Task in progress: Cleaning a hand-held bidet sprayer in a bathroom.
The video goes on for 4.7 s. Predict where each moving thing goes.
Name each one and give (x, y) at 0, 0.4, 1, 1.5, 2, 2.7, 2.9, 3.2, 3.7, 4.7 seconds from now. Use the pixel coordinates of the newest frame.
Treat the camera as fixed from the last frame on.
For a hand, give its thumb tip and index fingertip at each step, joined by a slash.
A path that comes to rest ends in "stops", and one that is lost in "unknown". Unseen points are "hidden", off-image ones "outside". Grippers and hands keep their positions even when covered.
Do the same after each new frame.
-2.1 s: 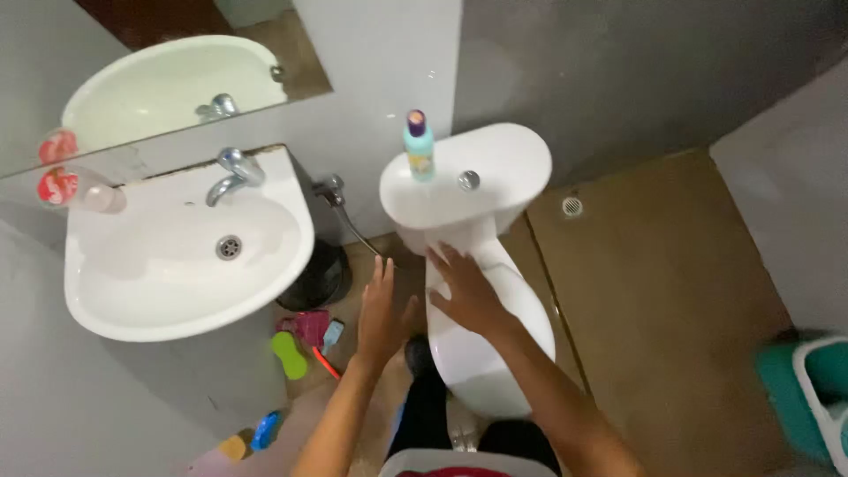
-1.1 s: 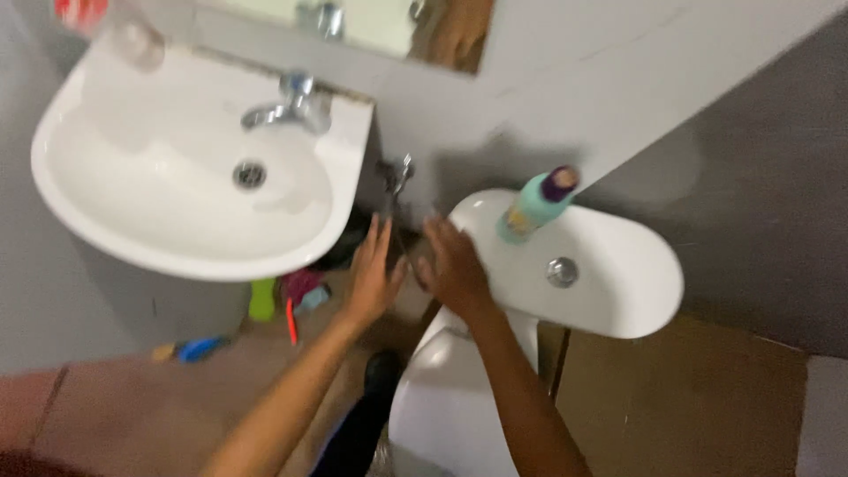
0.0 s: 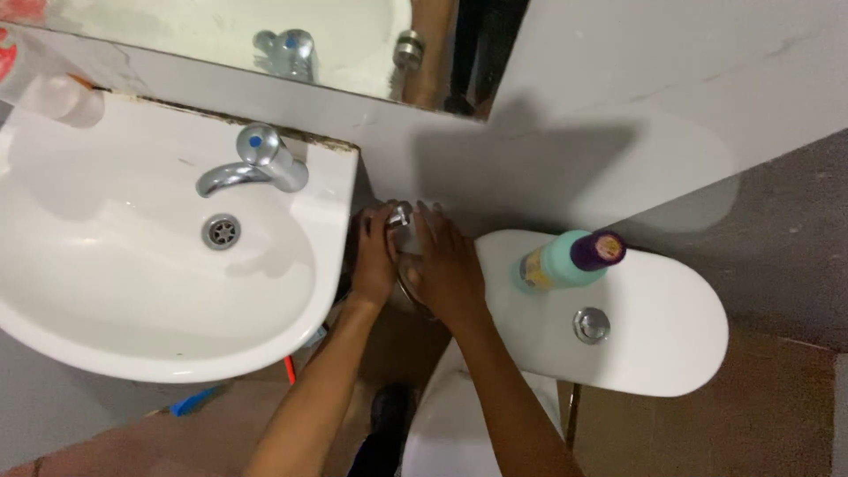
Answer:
chrome hand-held bidet sprayer: (399, 217) (403, 272) (457, 381) outside outside outside outside outside outside outside
left hand: (388, 231)/(388, 207) (397, 297)/(395, 275) outside/(458, 463) outside unknown
right hand: (409, 271)/(420, 207) (405, 302)/(407, 269) outside outside unknown

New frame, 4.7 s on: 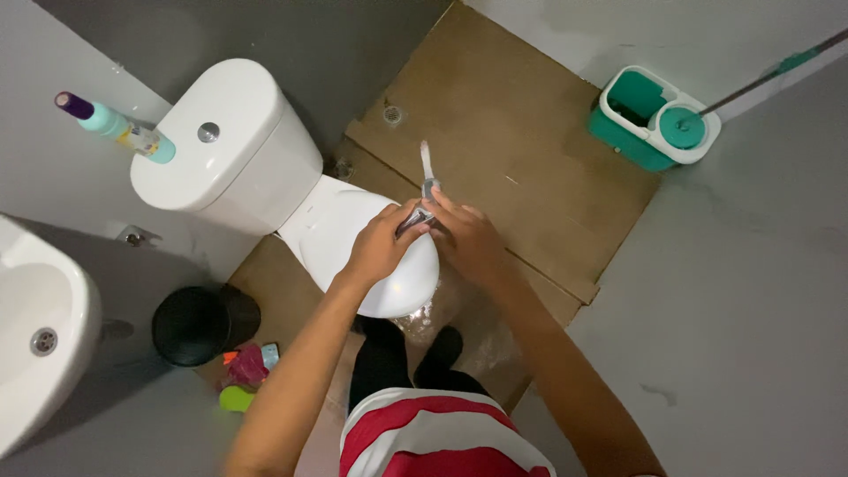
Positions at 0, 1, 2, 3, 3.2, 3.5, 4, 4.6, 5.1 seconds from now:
chrome hand-held bidet sprayer: (421, 213) (423, 213) (413, 207) (428, 196) (436, 201) (464, 167) (501, 180) (466, 158) (430, 165)
left hand: (426, 228)/(421, 200) (428, 232)/(420, 205) (418, 223)/(412, 193) (432, 216)/(426, 182) (439, 219)/(436, 191) (462, 189)/(465, 147) (491, 204)/(499, 163) (464, 183)/(470, 134) (431, 185)/(438, 150)
right hand: (432, 233)/(426, 201) (436, 230)/(431, 201) (426, 229)/(420, 192) (441, 220)/(436, 182) (450, 222)/(445, 185) (471, 198)/(475, 156) (504, 215)/(514, 171) (470, 199)/(474, 148) (435, 196)/(439, 153)

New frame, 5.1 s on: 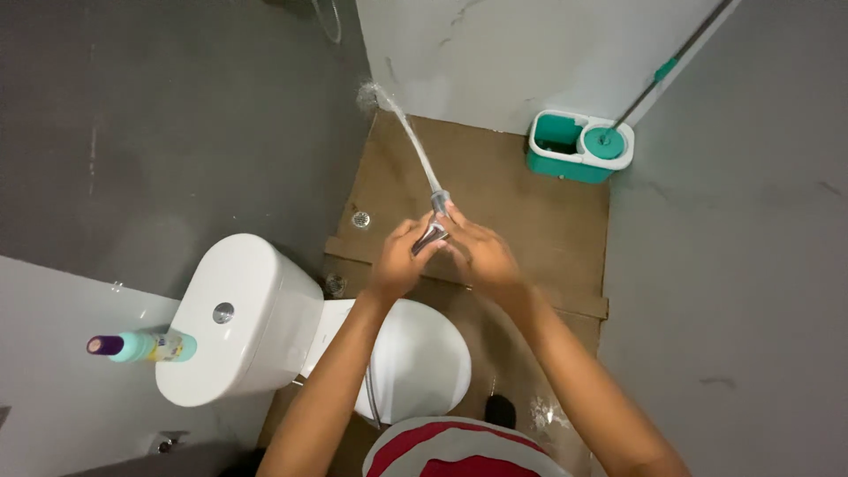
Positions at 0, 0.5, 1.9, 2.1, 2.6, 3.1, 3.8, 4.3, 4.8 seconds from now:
chrome hand-held bidet sprayer: (435, 228) (469, 237) (522, 247) (500, 237) (431, 228) (374, 235) (385, 290) (399, 307) (386, 316)
left hand: (441, 242)/(435, 214) (470, 255)/(466, 225) (516, 266)/(527, 238) (500, 256)/(503, 226) (436, 246)/(426, 231) (382, 252)/(371, 231) (396, 304)/(382, 281) (409, 322)/(400, 309) (396, 328)/(384, 305)
right hand: (448, 250)/(439, 216) (480, 255)/(477, 228) (531, 271)/(532, 238) (509, 262)/(508, 228) (444, 249)/(437, 216) (393, 253)/(376, 222) (404, 303)/(388, 277) (417, 316)/(402, 291) (404, 323)/(388, 301)

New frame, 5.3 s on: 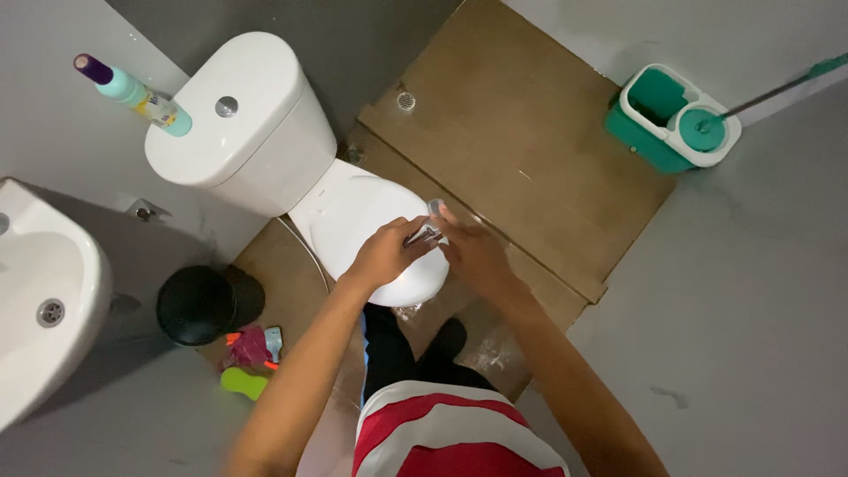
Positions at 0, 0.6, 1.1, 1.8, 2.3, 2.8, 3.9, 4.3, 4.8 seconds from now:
chrome hand-held bidet sprayer: (428, 229) (446, 233) (448, 226) (445, 225) (434, 230) (415, 243) (568, 350) (585, 383) (541, 359)
left hand: (430, 244)/(431, 219) (454, 244)/(447, 228) (457, 238)/(448, 219) (453, 241)/(450, 216) (443, 243)/(436, 216) (426, 258)/(416, 232) (572, 373)/(580, 351) (583, 406)/(592, 375) (541, 385)/(550, 359)
right hand: (445, 247)/(436, 215) (457, 240)/(453, 218) (459, 233)/(454, 215) (460, 233)/(452, 211) (450, 236)/(439, 212) (435, 250)/(422, 224) (575, 366)/(583, 337) (588, 403)/(602, 375) (547, 377)/(557, 348)

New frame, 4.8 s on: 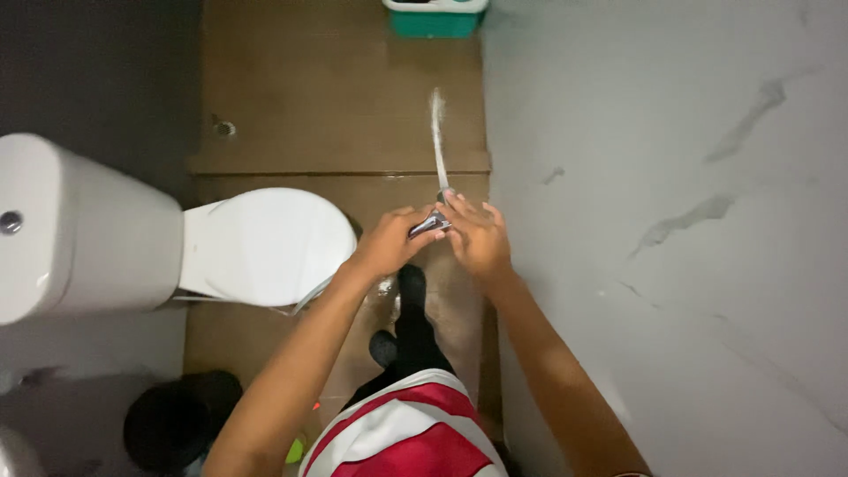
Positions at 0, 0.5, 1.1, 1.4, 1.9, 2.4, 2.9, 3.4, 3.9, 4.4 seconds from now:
chrome hand-held bidet sprayer: (433, 220) (319, 252) (331, 257) (396, 241) (480, 229) (489, 221) (399, 225) (322, 235) (424, 224) (502, 234)
left hand: (441, 236)/(439, 215) (330, 267)/(321, 244) (340, 270)/(329, 246) (405, 259)/(397, 241) (487, 246)/(481, 220) (495, 243)/(490, 206) (405, 244)/(395, 205) (332, 255)/(314, 217) (426, 245)/(420, 206) (506, 253)/(506, 219)
right hand: (451, 232)/(440, 204) (348, 257)/(321, 236) (359, 259)/(330, 238) (417, 253)/(400, 227) (497, 244)/(486, 214) (505, 238)/(496, 207) (417, 236)/(402, 209) (348, 242)/(323, 219) (440, 237)/(427, 209) (514, 252)/(510, 222)

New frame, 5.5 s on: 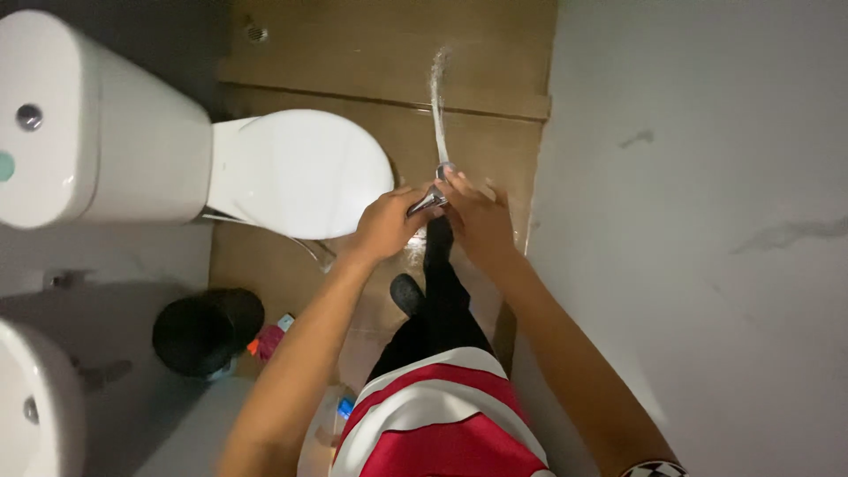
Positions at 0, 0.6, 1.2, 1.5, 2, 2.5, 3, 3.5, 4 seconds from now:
chrome hand-held bidet sprayer: (432, 196) (359, 197) (370, 203) (421, 202) (510, 194) (493, 185) (408, 184) (335, 205) (297, 211)
left hand: (439, 212)/(440, 186) (367, 212)/(354, 182) (377, 218)/(368, 192) (427, 219)/(424, 190) (516, 212)/(516, 181) (500, 204)/(501, 170) (413, 204)/(407, 180) (343, 223)/(331, 187) (307, 231)/(288, 196)
right hand: (449, 209)/(440, 182) (381, 205)/(359, 180) (394, 212)/(375, 187) (438, 216)/(429, 186) (527, 212)/(522, 180) (510, 203)/(506, 169) (432, 199)/(414, 168) (364, 211)/(336, 186) (329, 211)/(298, 189)

